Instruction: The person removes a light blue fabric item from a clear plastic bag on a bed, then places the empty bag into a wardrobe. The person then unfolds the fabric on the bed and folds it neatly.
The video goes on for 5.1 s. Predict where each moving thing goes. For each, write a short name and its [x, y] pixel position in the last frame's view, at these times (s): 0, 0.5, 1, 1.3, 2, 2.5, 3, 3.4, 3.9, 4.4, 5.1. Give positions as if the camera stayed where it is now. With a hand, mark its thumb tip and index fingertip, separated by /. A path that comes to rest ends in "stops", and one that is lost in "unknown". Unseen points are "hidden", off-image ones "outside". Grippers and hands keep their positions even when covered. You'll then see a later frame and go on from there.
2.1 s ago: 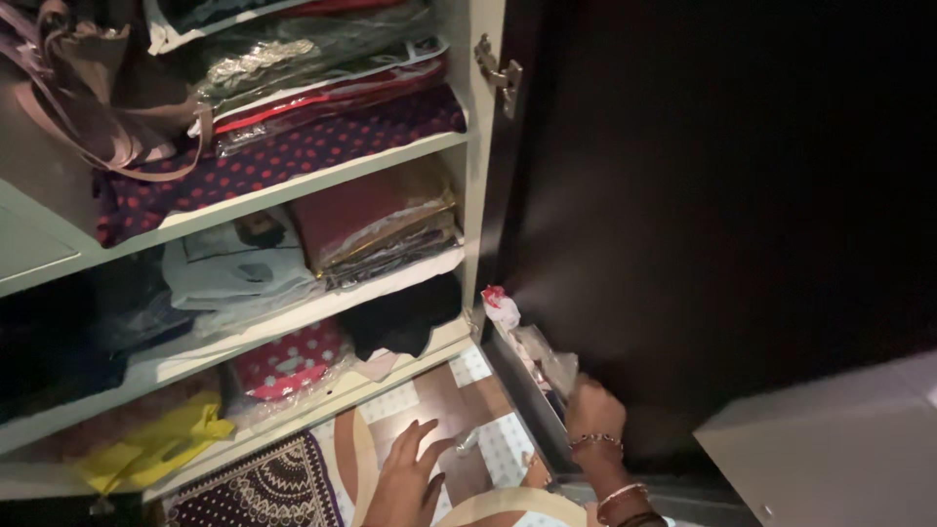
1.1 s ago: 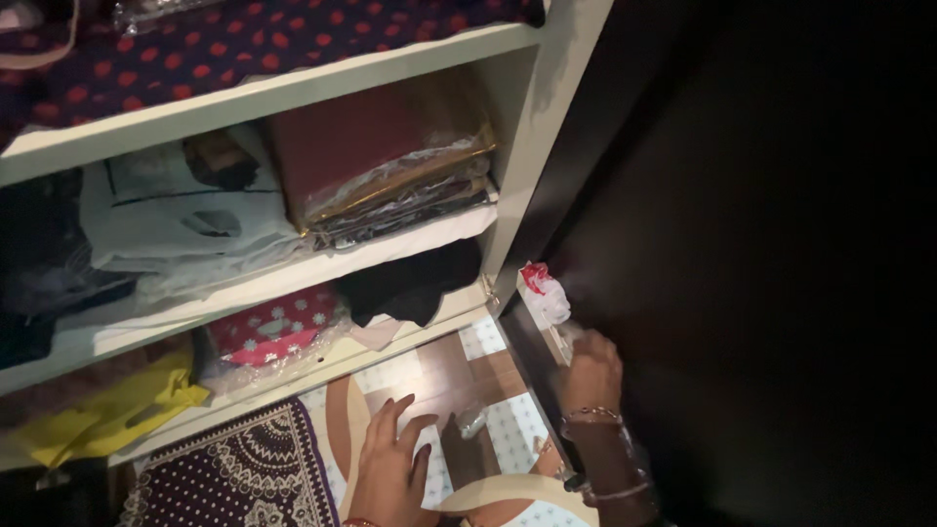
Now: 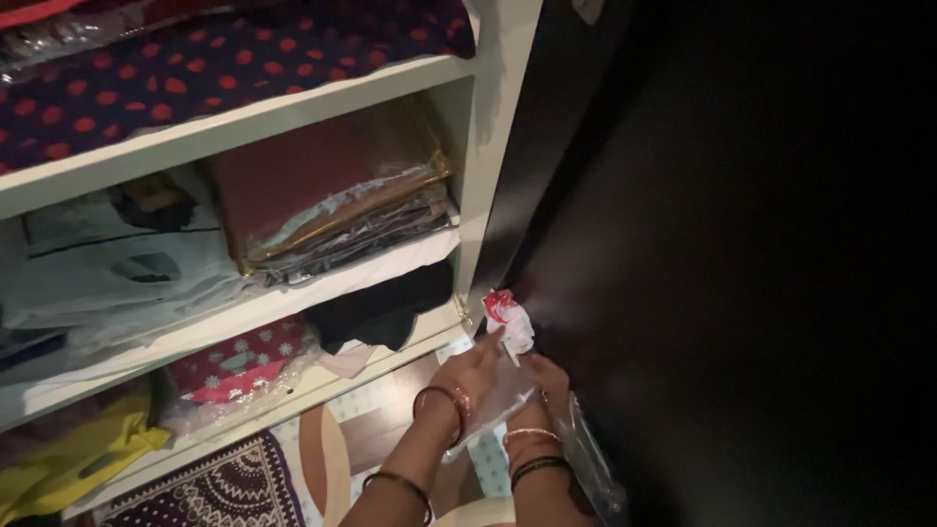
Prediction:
small flat clear plastic pouch: [493, 405] [504, 399] [462, 509] [385, 525] outside outside outside outside outside outside outside
large crinkled clear plastic bag: hidden [539, 360] [505, 392] [433, 416] outside outside outside outside outside outside outside
left hand: [492, 350]/[500, 328] [503, 359]/[510, 327] [510, 442]/[501, 351] [384, 395]/[416, 425] outside outside outside outside outside outside outside
right hand: [528, 351]/[525, 356] [547, 382]/[557, 385] [532, 423]/[538, 417] [467, 482]/[472, 474] outside outside outside outside outside outside/[438, 509] outside

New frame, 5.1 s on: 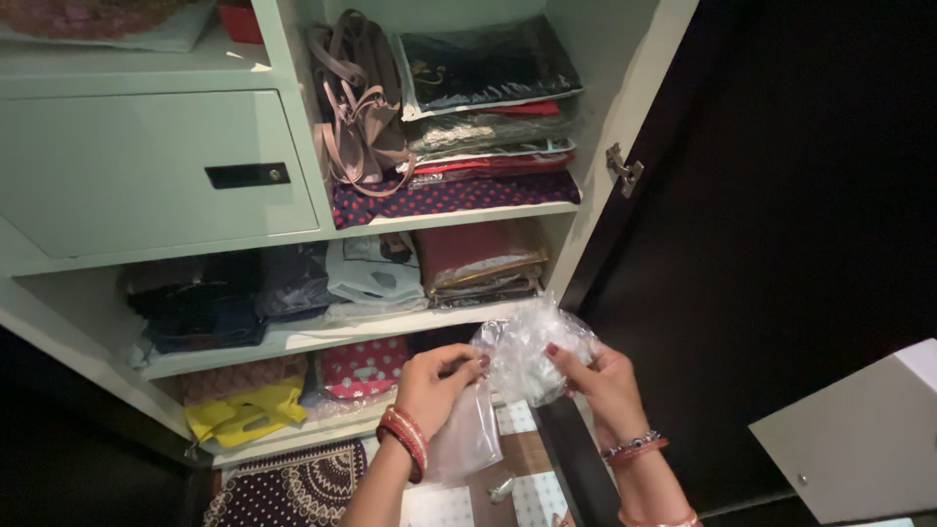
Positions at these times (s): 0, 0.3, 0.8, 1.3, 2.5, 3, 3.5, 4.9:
small flat clear plastic pouch: [464, 436] [456, 425] [433, 420] [428, 415] [345, 404] [396, 420] [399, 409] [402, 451]
large crinkled clear plastic bag: [530, 351] [525, 350] [488, 365] [480, 357] [482, 426] [485, 324] [494, 358] [500, 388]
left hand: [481, 363]/[485, 359] [471, 352]/[474, 347] [420, 337]/[416, 337] [410, 337]/[405, 335] [356, 332]/[368, 327] [424, 339]/[433, 337] [428, 349]/[448, 332] [453, 376]/[460, 333]
right hand: [551, 351]/[550, 351] [550, 346]/[552, 346] [543, 372]/[538, 367] [550, 351]/[542, 338] [584, 382]/[570, 387] [557, 387]/[550, 383] [550, 365]/[538, 335] [541, 385]/[531, 330]

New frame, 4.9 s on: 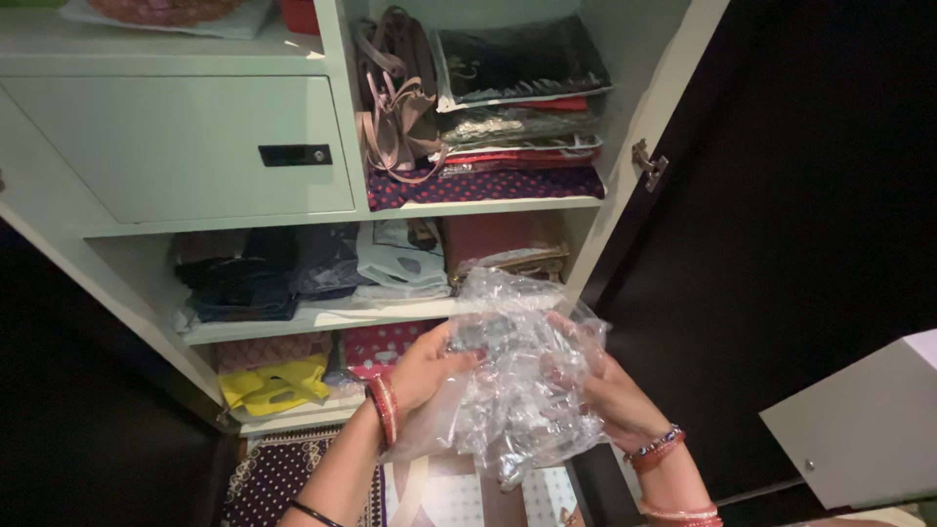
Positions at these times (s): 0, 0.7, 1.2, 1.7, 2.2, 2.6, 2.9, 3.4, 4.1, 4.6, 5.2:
small flat clear plastic pouch: [425, 427] [427, 440] [384, 431] [436, 438] [444, 447] [445, 430] [456, 459] [460, 453] [428, 458] [495, 447] [479, 427]
large crinkled clear plastic bag: [520, 373] [512, 378] [539, 409] [510, 373] [520, 397] [519, 409] [525, 411] [523, 399] [492, 374] [553, 364] [610, 375]
left hand: [475, 359]/[483, 320] [471, 365]/[478, 327] [440, 384]/[470, 358] [488, 381]/[497, 357] [492, 386]/[503, 367] [488, 374]/[510, 362] [509, 414]/[514, 399] [483, 398]/[500, 389] [478, 406]/[484, 397] [492, 395]/[488, 390] [469, 400]/[474, 409]
right hand: [560, 371]/[551, 320] [551, 384]/[554, 344] [581, 394]/[598, 396] [569, 337]/[580, 313] [536, 394]/[523, 353] [547, 389]/[539, 381] [558, 395]/[550, 401] [547, 409]/[520, 362] [525, 383]/[518, 334] [561, 375]/[562, 370] [617, 385]/[614, 382]

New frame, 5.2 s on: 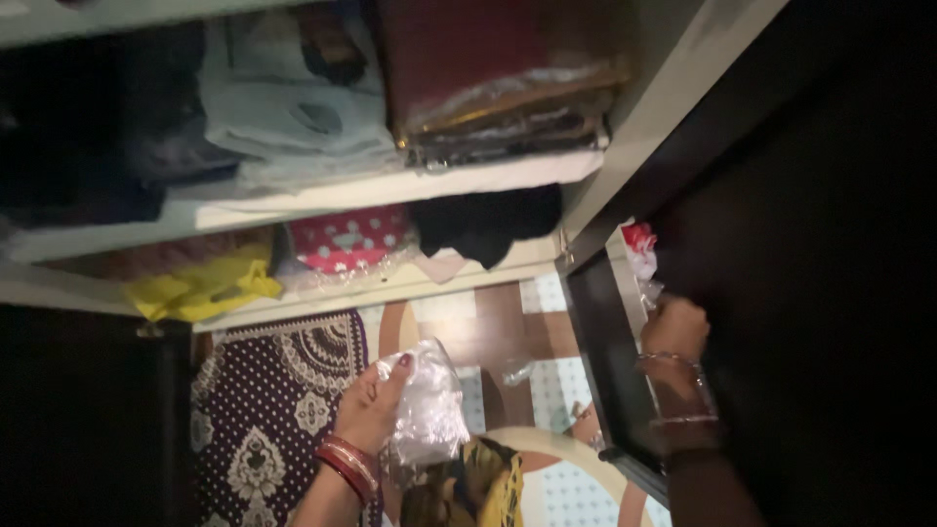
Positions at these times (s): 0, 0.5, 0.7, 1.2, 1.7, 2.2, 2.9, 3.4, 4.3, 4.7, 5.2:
small flat clear plastic pouch: [425, 404] [419, 380] [392, 389] [386, 434] [367, 473] [398, 504] outside outside hidden outside hidden
large crinkled clear plastic bag: [650, 297] [660, 326] stops
medium clear plastic bag: [517, 372] [517, 372] [517, 372] [517, 372] [533, 353] [452, 400] outside outside hidden hidden outside
left hand: [406, 363]/[418, 370] [390, 374]/[396, 367] [363, 385]/[365, 372] [362, 386]/[387, 401] [343, 426]/[373, 441] [412, 429]/[397, 393] outside outside unknown
right hand: [659, 312]/[655, 305] [539, 420]/[539, 415] [537, 404]/[529, 393] [536, 410]/[534, 402] [539, 367]/[527, 360] [500, 428]/[484, 423] outside outside unknown

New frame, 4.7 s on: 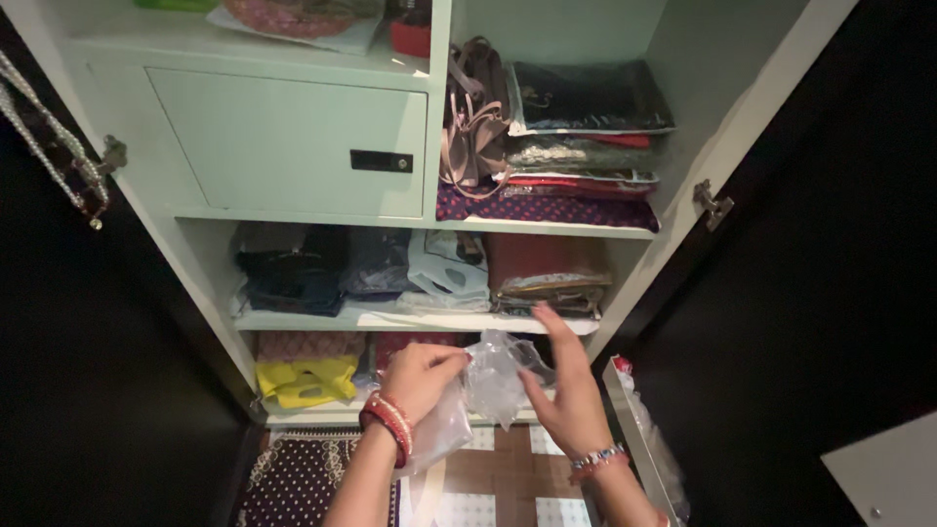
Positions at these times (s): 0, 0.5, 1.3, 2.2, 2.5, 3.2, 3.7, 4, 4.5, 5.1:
small flat clear plastic pouch: [436, 432] [426, 440] [414, 440] [429, 457] [451, 447] [468, 440] [485, 434] [512, 420] [535, 418] [555, 357]
medium clear plastic bag: [501, 375] [529, 403] [508, 396] [518, 444] [529, 394] [530, 369] [563, 383] [568, 338] [638, 364] [670, 403]
left hand: [462, 360]/[464, 355] [459, 369]/[466, 340] [449, 357]/[468, 359] [494, 411]/[504, 382] [499, 388]/[509, 375] [513, 381]/[519, 371] [524, 365]/[544, 386] [544, 355]/[547, 347] [543, 358]/[531, 363] [539, 341]/[539, 336]
right hand: [526, 372]/[534, 331] [588, 368]/[587, 355] [553, 383]/[530, 380] [555, 409]/[538, 405] [581, 367]/[586, 331] [590, 366]/[582, 345] [585, 399]/[566, 377] [600, 357]/[599, 338] [643, 388]/[649, 380] [670, 417]/[665, 418]

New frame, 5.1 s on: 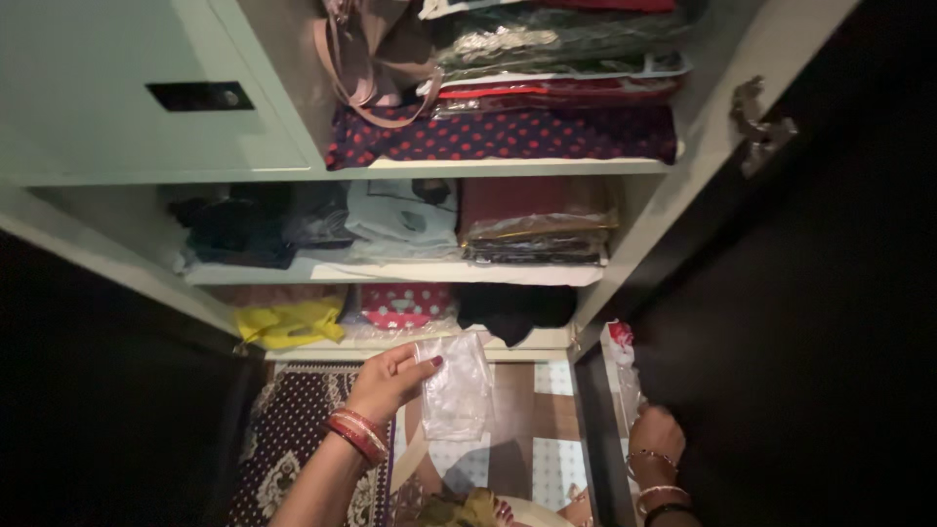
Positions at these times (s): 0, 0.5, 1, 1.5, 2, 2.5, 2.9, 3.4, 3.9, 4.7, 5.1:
small flat clear plastic pouch: [455, 386] [443, 391] [471, 416] [480, 436] [462, 426] [508, 449] [587, 473] [654, 478] [639, 458] stops
medium clear plastic bag: [640, 410] [635, 410] [628, 418] [606, 403] [547, 391] [527, 429] [600, 457] [658, 466] [642, 450] stops
left hand: [433, 367]/[440, 354] [420, 372]/[424, 369] [444, 399]/[450, 380] [461, 412]/[466, 400] [441, 411]/[433, 385] [495, 405]/[490, 403] [584, 430]/[583, 418] [630, 458]/[652, 437] [603, 489]/[638, 448] [607, 482]/[634, 444] [606, 476]/[631, 443]
right hand: [645, 416]/[641, 415] [638, 417]/[634, 421] [527, 436]/[538, 418] [621, 413]/[636, 377] [564, 389]/[576, 380] [522, 436]/[552, 411] [614, 475]/[636, 439] outside/[668, 461] [649, 503]/[646, 450] [654, 503]/[659, 462] [640, 495]/[641, 494]

